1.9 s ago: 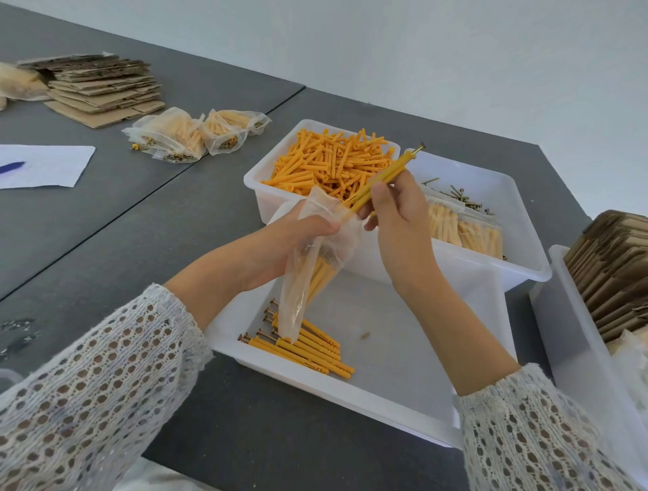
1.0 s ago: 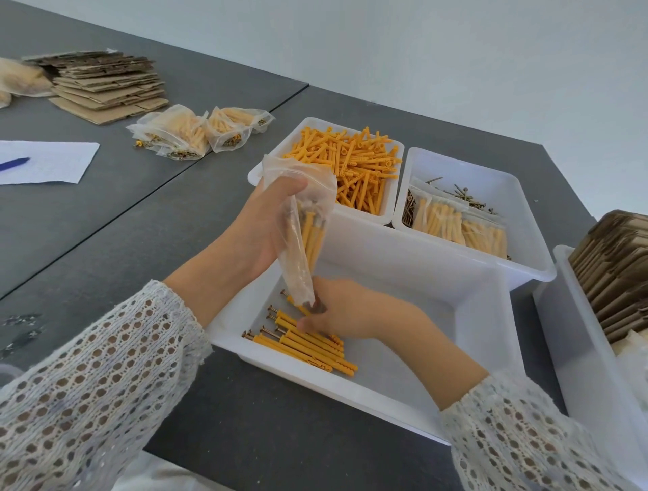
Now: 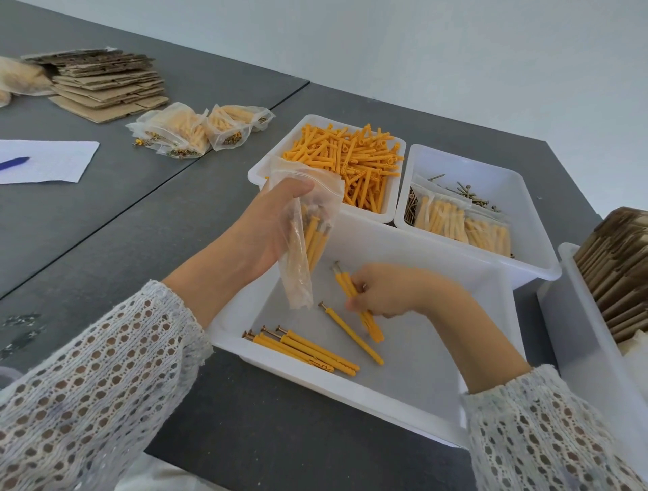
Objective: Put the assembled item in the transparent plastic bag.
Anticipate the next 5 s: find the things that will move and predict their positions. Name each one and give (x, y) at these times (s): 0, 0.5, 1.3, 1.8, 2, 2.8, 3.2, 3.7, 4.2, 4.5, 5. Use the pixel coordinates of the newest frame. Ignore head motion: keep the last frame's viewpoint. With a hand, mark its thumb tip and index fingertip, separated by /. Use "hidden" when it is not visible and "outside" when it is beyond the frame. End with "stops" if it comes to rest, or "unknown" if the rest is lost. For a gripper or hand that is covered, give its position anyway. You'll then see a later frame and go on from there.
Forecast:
transparent zip bag: (306, 228) (318, 255) (313, 261) (307, 234) (307, 231) (305, 232) (308, 235) (318, 251) (313, 255) (309, 242) (307, 237)
bunch of yellow anchors with screws: (359, 304) (389, 178) (334, 220) hidden hidden hidden hidden hidden hidden hidden hidden
bunch of yellow anchors with screws: (319, 352) (319, 352) (319, 352) (319, 352) (319, 352) (331, 351) (363, 290) (407, 179) (321, 263) hidden hidden
left hand: (319, 184)/(328, 183) (345, 227)/(353, 208) (348, 240)/(352, 220) (324, 203)/(318, 177) (322, 196)/(311, 170) (314, 192)/(308, 169) (323, 203)/(315, 174) (345, 232)/(332, 193) (341, 234)/(332, 195) (327, 212)/(302, 178) (323, 209)/(299, 175)
right hand: (345, 303)/(367, 305) (384, 174)/(374, 187) (336, 215)/(335, 237) (339, 257)/(351, 280) (333, 314)/(342, 316) (293, 343)/(314, 336) (346, 262)/(365, 275) (434, 156)/(414, 168) (370, 179)/(357, 199) (335, 303)/(344, 322) (264, 337)/(279, 337)

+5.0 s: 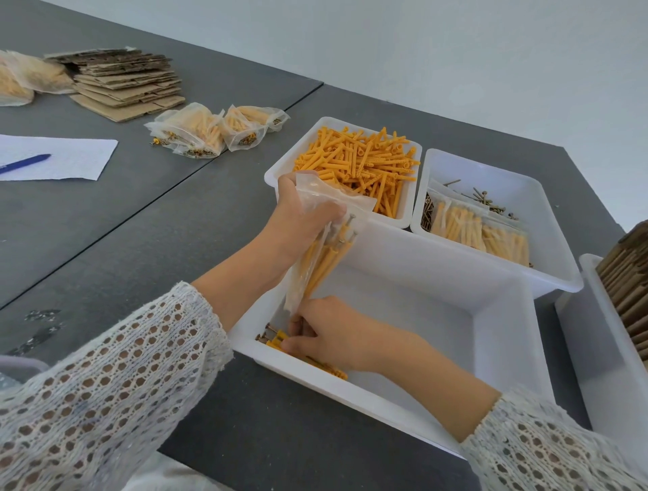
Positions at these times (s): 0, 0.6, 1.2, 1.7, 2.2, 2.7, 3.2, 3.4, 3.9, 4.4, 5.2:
transparent zip bag: (324, 241) (326, 242) (328, 246) (329, 252) (326, 250) (328, 245) (325, 246) (326, 245) (327, 248) (324, 254) (355, 286)
bunch of yellow anchors with screws: (307, 354) (313, 345) (401, 307) (381, 157) (319, 244) hidden hidden hidden hidden hidden hidden
bunch of yellow anchors with screws: hidden hidden hidden hidden hidden (296, 353) (307, 344) (345, 335) (403, 125) (322, 265) hidden
left hand: (342, 214)/(317, 179) (344, 214)/(318, 177) (345, 213)/(315, 180) (354, 215)/(321, 175) (351, 209)/(316, 171) (344, 211)/(317, 176) (350, 210)/(318, 174) (348, 209)/(318, 173) (350, 211)/(319, 173) (352, 216)/(321, 175) (374, 273)/(381, 236)
right hand: (278, 340)/(293, 341) (310, 337)/(309, 318) (385, 289)/(395, 294) (385, 142)/(387, 145) (394, 189)/(378, 203) (295, 358)/(313, 353) (301, 353)/(324, 359) (328, 335)/(344, 343) (388, 125)/(381, 138) (355, 168)/(348, 175) (403, 264)/(408, 275)

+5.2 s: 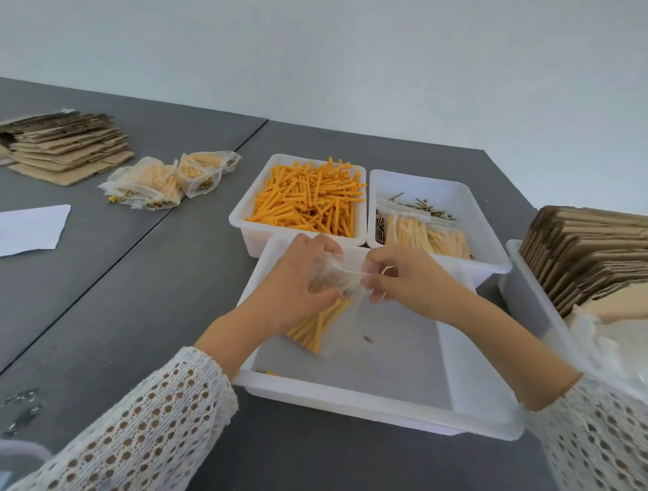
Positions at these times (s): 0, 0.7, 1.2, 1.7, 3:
transparent zip bag: (328, 304) (367, 329) (368, 329) (372, 330) (360, 329)
left hand: (342, 290)/(342, 257) (367, 300)/(360, 298) (355, 289)/(356, 290) (351, 286)/(356, 294) (372, 279)/(377, 287)
right hand: (365, 277)/(370, 286) (435, 311)/(445, 319) (434, 320)/(439, 329) (437, 315)/(440, 325) (421, 315)/(433, 321)

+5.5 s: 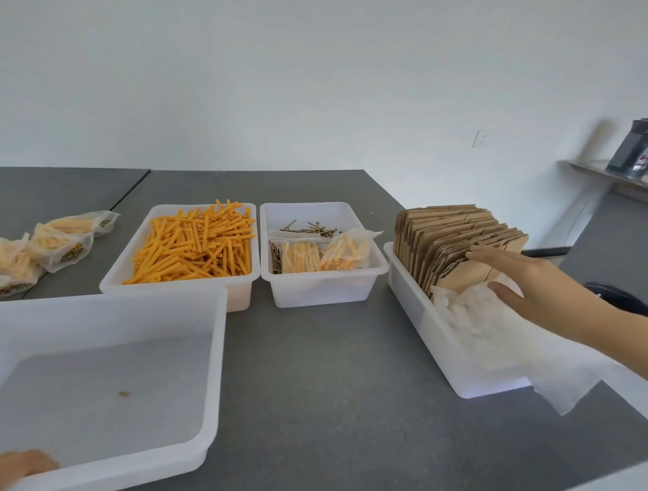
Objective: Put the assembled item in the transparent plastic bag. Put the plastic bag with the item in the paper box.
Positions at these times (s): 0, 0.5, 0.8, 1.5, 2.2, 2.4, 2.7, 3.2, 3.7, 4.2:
small cardboard box: (481, 268) (433, 281) (403, 288) (325, 308) (325, 332) (321, 348) (319, 349) (321, 347) (322, 348) (316, 350)

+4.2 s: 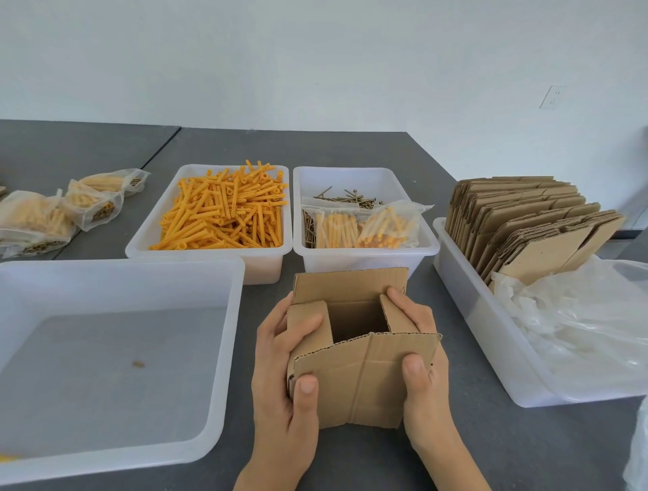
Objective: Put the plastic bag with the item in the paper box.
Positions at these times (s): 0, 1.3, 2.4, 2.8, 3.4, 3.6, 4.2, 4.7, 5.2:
small cardboard box: (359, 349) (353, 361) (358, 367) (363, 366) (358, 367) (357, 366) (361, 305) (381, 320) (385, 340)
left hand: (309, 352)/(316, 307) (314, 347)/(296, 286) (316, 323)/(327, 285) (317, 318)/(324, 261) (410, 362)/(394, 277) (401, 377)/(404, 284) (299, 307)/(334, 294) (335, 351)/(347, 331) (397, 392)/(289, 313)
right hand: (410, 344)/(388, 288) (397, 335)/(399, 283) (396, 328)/(364, 319) (395, 332)/(364, 321) (407, 328)/(392, 335) (422, 326)/(402, 319) (346, 395)/(379, 332) (362, 384)/(392, 324) (395, 399)/(392, 341)

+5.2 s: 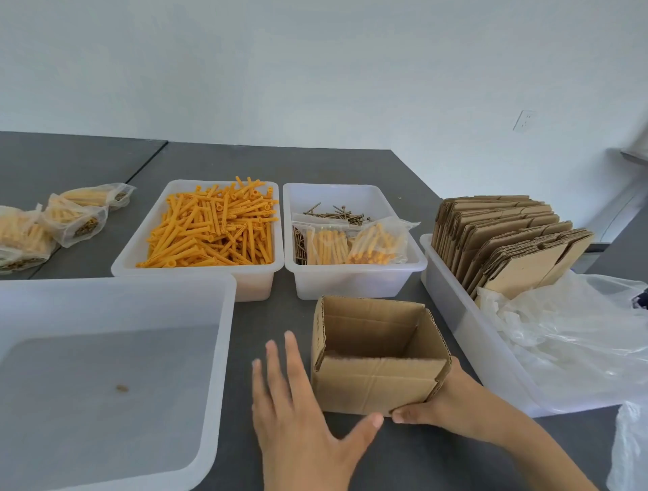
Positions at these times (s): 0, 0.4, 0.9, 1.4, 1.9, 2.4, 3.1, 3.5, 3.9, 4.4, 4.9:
transparent zip bag: (380, 244) (380, 244) (377, 248) (382, 246) (417, 226) (381, 290) (366, 347) (365, 350) (363, 353) stops
small cardboard box: (377, 356) (368, 349) (367, 348) (363, 349) (365, 348) (365, 351) (363, 361) (363, 357) (366, 354) (368, 348) (353, 354)
left hand: (391, 410)/(283, 331) (377, 393)/(311, 298) (369, 393)/(312, 303) (372, 390)/(313, 302) (368, 392)/(312, 304) (368, 393)/(314, 305) (366, 383)/(313, 304) (362, 373)/(314, 305) (369, 391)/(317, 304) stops
right hand: (388, 417)/(384, 357) (419, 396)/(402, 362) (351, 220)/(386, 192) (367, 233)/(389, 210) (414, 211)/(377, 197) (378, 271)/(373, 229) (378, 346)/(333, 346) unknown

